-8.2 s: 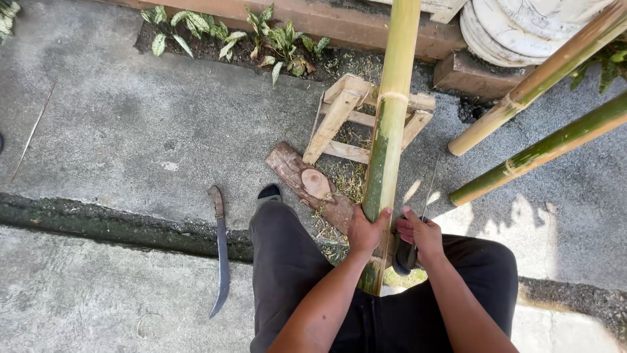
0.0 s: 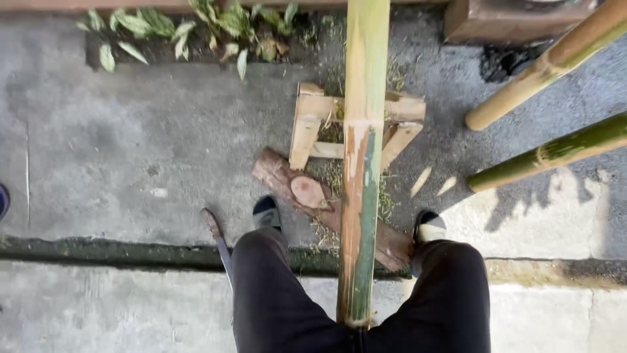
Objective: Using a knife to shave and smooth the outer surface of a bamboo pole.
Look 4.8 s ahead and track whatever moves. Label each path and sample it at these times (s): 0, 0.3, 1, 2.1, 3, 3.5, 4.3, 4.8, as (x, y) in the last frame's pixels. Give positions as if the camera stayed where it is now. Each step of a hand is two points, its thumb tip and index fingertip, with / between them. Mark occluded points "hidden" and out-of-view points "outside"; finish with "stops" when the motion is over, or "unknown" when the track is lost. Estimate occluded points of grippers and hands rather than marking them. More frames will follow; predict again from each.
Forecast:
long green partly shaved bamboo pole: (362, 162) (362, 162) (372, 167) (358, 159) (353, 159) (353, 159) (355, 181) (355, 184)
steel knife with dark handle: hidden hidden (418, 189) (388, 195) (384, 189) (381, 179) (378, 168) (376, 163)

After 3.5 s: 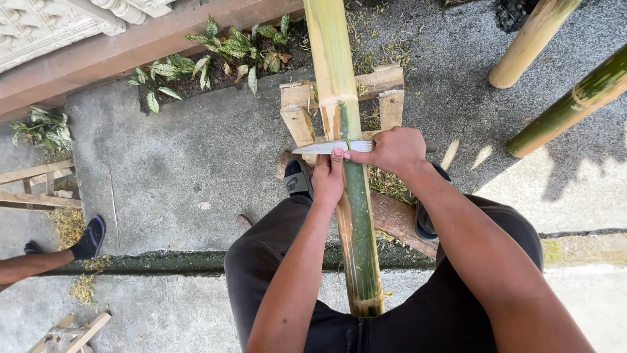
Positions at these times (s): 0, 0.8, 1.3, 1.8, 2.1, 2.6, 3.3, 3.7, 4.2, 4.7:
long green partly shaved bamboo pole: (344, 137) (350, 159) (350, 162) (348, 158) (349, 159) (352, 168) (349, 162) stops
steel knife with dark handle: (350, 147) (346, 137) (344, 133) (344, 119) (338, 103) (356, 148) (350, 132) (347, 128) (347, 126) (342, 114)
left hand: (337, 148)/(334, 146) (334, 138)/(337, 142) (332, 134)/(340, 141) (332, 121)/(338, 127) (328, 103)/(337, 111) (345, 148)/(328, 134) (344, 133)/(340, 134) (343, 131)/(339, 131) (342, 128)/(340, 130) (336, 114)/(340, 120)
right hand: (346, 160)/(385, 158) (342, 150)/(382, 152) (341, 146)/(380, 145) (340, 132)/(377, 135) (337, 114)/(374, 125) (353, 161)/(391, 159) (346, 143)/(385, 148) (344, 140)/(382, 145) (343, 138)/(381, 144) (340, 127)/(376, 135)

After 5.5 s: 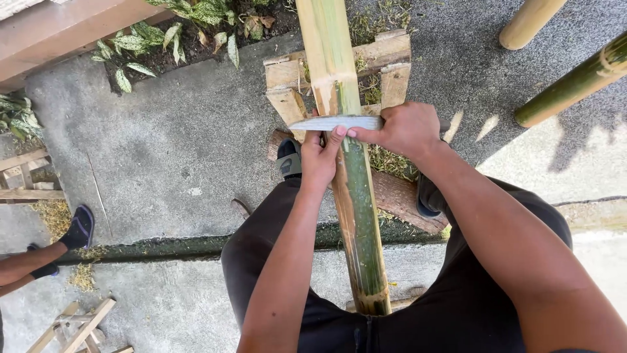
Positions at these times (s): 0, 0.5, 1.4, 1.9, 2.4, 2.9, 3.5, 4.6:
steel knife with dark handle: (352, 123) (348, 106) (345, 94) (360, 118) (360, 113) (348, 84) (355, 119) (356, 127)
left hand: (343, 128)/(323, 110) (340, 109)/(335, 110) (334, 97)/(326, 104) (353, 121)/(338, 119) (352, 113)/(332, 105) (351, 84)/(332, 103) (344, 123)/(338, 123) (345, 135)/(340, 131)
right hand: (350, 139)/(391, 135) (344, 121)/(386, 124) (342, 110)/(383, 122) (357, 133)/(396, 132) (357, 123)/(392, 126) (353, 101)/(381, 121) (352, 135)/(398, 130) (354, 145)/(403, 138)

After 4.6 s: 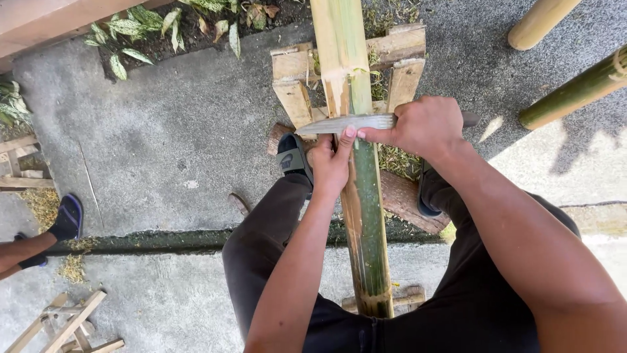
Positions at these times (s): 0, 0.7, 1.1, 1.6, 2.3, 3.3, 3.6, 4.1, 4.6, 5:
long green partly shaved bamboo pole: (360, 147) (360, 144) (361, 140) (360, 134) (363, 147) (359, 136) stops
steel knife with dark handle: (364, 123) (362, 118) (360, 104) (354, 71) (368, 121) (351, 75) (341, 57) (357, 91) (353, 74) (361, 97)
left hand: (352, 131)/(346, 127) (349, 123)/(348, 124) (348, 111)/(347, 114) (343, 80)/(347, 93) (349, 130)/(351, 123) (338, 81)/(346, 83) (344, 73)/(339, 91) (344, 97)/(344, 95) (343, 77)/(339, 85) (351, 103)/(340, 102)
right hand: (362, 142)/(411, 136) (359, 138)/(411, 133) (358, 125)/(407, 123) (353, 92)/(402, 97) (362, 140)/(415, 139) (349, 93)/(400, 97) (356, 82)/(393, 114) (355, 111)/(404, 115) (355, 89)/(395, 110) (358, 116)/(405, 118)

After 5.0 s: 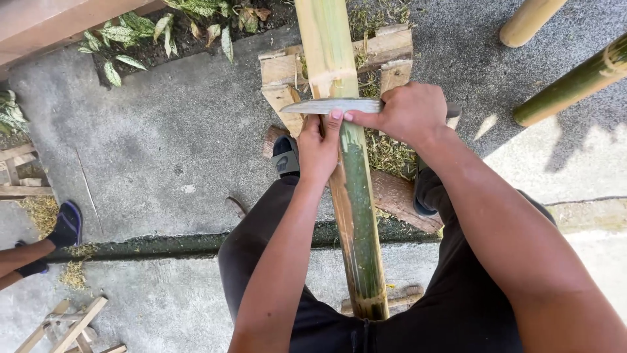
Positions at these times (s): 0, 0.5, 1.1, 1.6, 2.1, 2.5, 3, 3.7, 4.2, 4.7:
steel knife with dark handle: (350, 105) (340, 79) (342, 83) (343, 78) (352, 101) (350, 97) (345, 89) (347, 87) stops
left hand: (339, 112)/(330, 110) (328, 87)/(326, 96) (329, 90)/(330, 90) (331, 86)/(324, 84) (344, 108)/(328, 104) (341, 103)/(322, 96) (334, 98)/(322, 96) (343, 94)/(320, 95) (339, 87)/(308, 85) (344, 89)/(306, 87)
right hand: (347, 124)/(395, 124) (337, 98)/(384, 107) (341, 101)/(389, 105) (341, 97)/(387, 108) (351, 120)/(396, 121) (346, 115)/(391, 116) (345, 108)/(387, 120) (348, 104)/(382, 117) stops

